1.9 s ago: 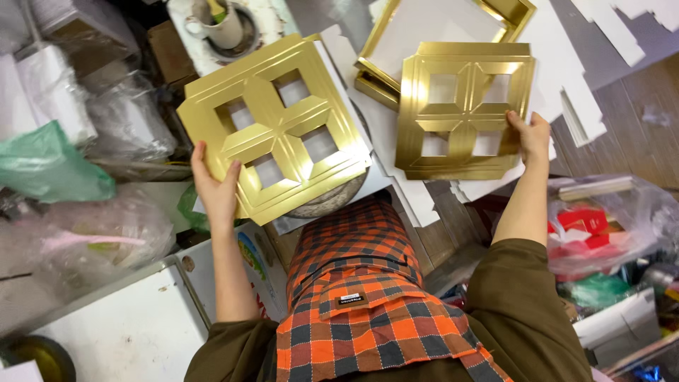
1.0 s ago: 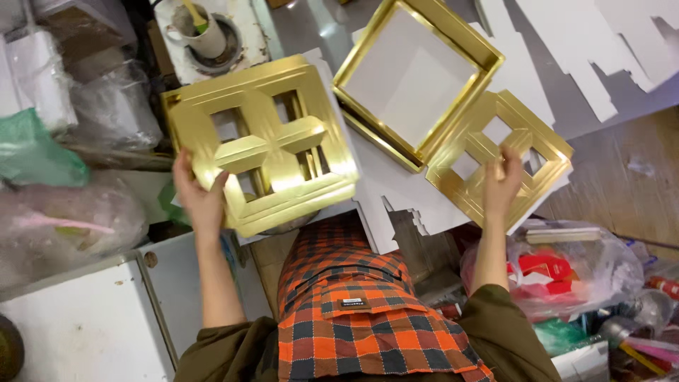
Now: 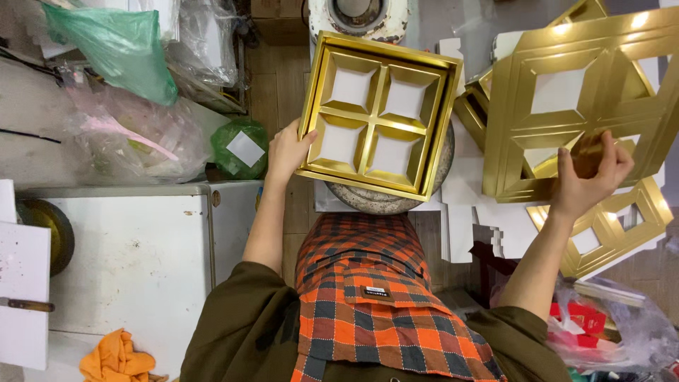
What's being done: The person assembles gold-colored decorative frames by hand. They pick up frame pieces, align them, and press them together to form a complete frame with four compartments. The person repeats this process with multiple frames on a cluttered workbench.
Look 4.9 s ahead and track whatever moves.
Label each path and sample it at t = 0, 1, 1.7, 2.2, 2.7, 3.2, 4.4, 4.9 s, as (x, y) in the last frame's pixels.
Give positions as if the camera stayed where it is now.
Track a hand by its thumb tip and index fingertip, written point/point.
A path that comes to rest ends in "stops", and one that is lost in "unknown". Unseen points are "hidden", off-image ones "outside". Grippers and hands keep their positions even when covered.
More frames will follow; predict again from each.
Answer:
gold four-window insert sheet: (589, 111) (309, 110) (491, 111) (612, 264) (632, 217) (429, 116) (393, 154) (390, 156)
gold box with four compartments: (377, 117) (145, 212) stops
gold tray with white bottom: (552, 87) (552, 87) (552, 87) (548, 91) (517, 59) (418, 93) (422, 86) (422, 86)
left hand: (316, 133)/(307, 120) (157, 261)/(163, 264) (279, 138)/(252, 115) (491, 126)/(510, 117) (448, 138)/(457, 131) (352, 183)/(367, 170) (425, 125)/(445, 70) (415, 131)/(403, 105)
right hand: (562, 160)/(601, 137) (337, 139)/(331, 109) (479, 150)/(517, 129) (569, 280)/(609, 293) (593, 236)/(633, 242) (447, 150)/(453, 107) (430, 110)/(457, 95) (422, 134)/(451, 123)

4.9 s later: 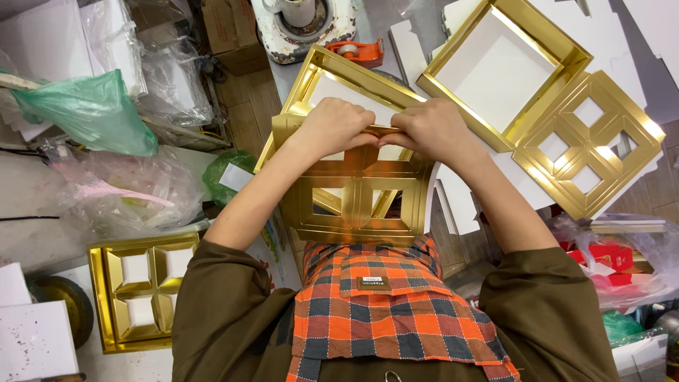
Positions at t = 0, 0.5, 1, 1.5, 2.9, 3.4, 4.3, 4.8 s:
gold four-window insert sheet: (359, 175) (365, 177) (367, 177) (355, 133) (368, 173) (384, 173) (348, 173) (371, 171)
left hand: (376, 146)/(358, 125) (361, 135)/(341, 118) (343, 117)/(339, 117) (355, 71)/(315, 15) (346, 136)/(351, 94) (360, 113)/(358, 106) (390, 107)/(398, 91) (356, 137)/(354, 100)
right hand: (382, 148)/(407, 130) (373, 145)/(380, 107) (355, 136)/(374, 124) (393, 75)/(404, 87) (414, 115)/(418, 97) (361, 127)/(368, 95) (398, 120)/(414, 90) (434, 126)/(443, 112)

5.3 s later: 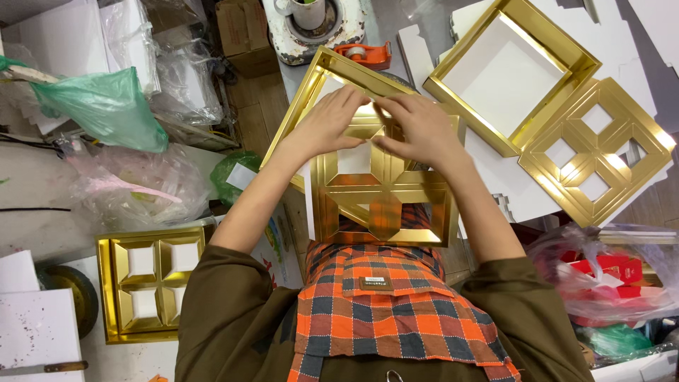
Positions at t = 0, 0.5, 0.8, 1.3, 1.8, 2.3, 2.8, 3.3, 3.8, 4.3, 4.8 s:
gold four-window insert sheet: (384, 178) (388, 184) (379, 143) (359, 163) (369, 180) (370, 188) (370, 190) (371, 190) (350, 152) (354, 141) (348, 118)
left hand: (362, 142)/(365, 103) (373, 134)/(355, 119) (370, 91)/(335, 34) (389, 128)/(389, 78) (403, 141)/(402, 116) (369, 152)/(353, 115) (342, 151)/(358, 113) (349, 130)/(352, 108) (342, 82)/(332, 70) (405, 103)/(409, 77) (390, 116)/(382, 93)
right hand: (379, 139)/(381, 101) (367, 132)/(385, 125) (399, 85)/(417, 93) (414, 114)/(430, 73) (417, 134)/(424, 112) (420, 140)/(425, 120) (393, 145)/(399, 123) (404, 127)/(408, 126) (407, 137)/(416, 132) (420, 114)/(423, 81) (417, 130)/(410, 124)

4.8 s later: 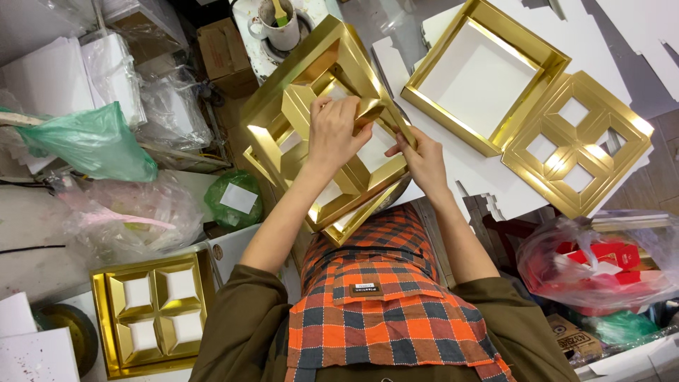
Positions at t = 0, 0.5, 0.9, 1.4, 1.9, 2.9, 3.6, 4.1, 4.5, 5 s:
gold four-window insert sheet: (329, 129) (337, 138) (340, 146) (359, 116) (373, 146) (383, 155) (385, 149) (383, 150) (357, 120) (356, 121)
left hand: (370, 124)/(359, 102) (386, 148)/(376, 119) (377, 146)/(368, 140) (380, 160)/(375, 159) (368, 184)/(377, 182) (354, 177)/(358, 140) (362, 168)/(342, 159) (346, 151)/(340, 156) (332, 103)/(363, 82) (388, 141)/(385, 107)
right hand: (398, 134)/(391, 129) (397, 148)/(394, 124) (393, 154)/(392, 117) (396, 120)/(386, 78) (398, 171)/(398, 127) (400, 151)/(402, 147) (385, 164)/(404, 159) (415, 148)/(422, 125) (409, 99)/(418, 91) (411, 119)/(406, 108)

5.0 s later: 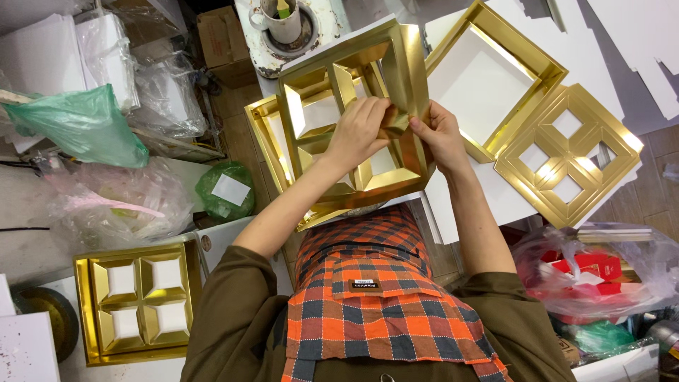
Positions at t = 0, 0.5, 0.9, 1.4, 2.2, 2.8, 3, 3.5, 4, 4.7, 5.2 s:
gold four-window insert sheet: (355, 119) (347, 122) (349, 126) (340, 118) (354, 168) (348, 144) (348, 142) (347, 136) (354, 142) (353, 132) (356, 132)
gold tray with white bottom: (332, 143) (332, 143) (332, 143) (332, 143) (332, 143) (310, 143) (308, 149) (321, 145) (334, 134) (338, 127) (348, 126)
left hand: (386, 140)/(386, 106) (386, 123)/(385, 128) (398, 149)/(388, 127) (372, 104)/(373, 99) (313, 128)/(306, 133) (265, 154)/(271, 116) (267, 164)/(271, 129) (259, 135)/(261, 124) (345, 225)/(295, 164) (345, 225)/(307, 162) (340, 216)/(305, 152)
right hand: (411, 119)/(406, 109) (401, 88)/(433, 55) (404, 75)/(407, 61) (407, 114)/(419, 83) (405, 132)/(409, 139) (402, 123)/(393, 95) (402, 126)/(393, 98) (395, 136)/(392, 105) (419, 144)/(424, 120) (412, 187)/(425, 146) (408, 188)/(426, 151)

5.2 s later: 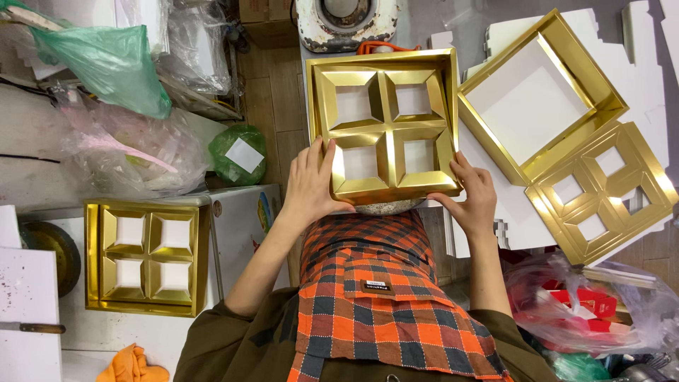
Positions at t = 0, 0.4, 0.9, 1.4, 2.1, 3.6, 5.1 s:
gold four-window insert sheet: (387, 129) (389, 126) (389, 125) (384, 126) (386, 126) (370, 132) (375, 128)
gold tray with white bottom: (383, 123) (388, 120) (388, 121) (388, 121) (388, 121) (369, 127) (376, 124)
left hand: (353, 210)/(331, 140) (351, 200)/(336, 143) (367, 170)/(345, 121) (386, 130)/(363, 91) (354, 133)/(364, 120) (348, 129)/(353, 101) (322, 95)/(319, 70)
right hand: (427, 196)/(454, 163) (427, 186)/(453, 161) (430, 171)/(442, 146) (386, 132)/(406, 98) (412, 137)/(411, 118) (429, 160)/(443, 134) (398, 124)/(390, 113)

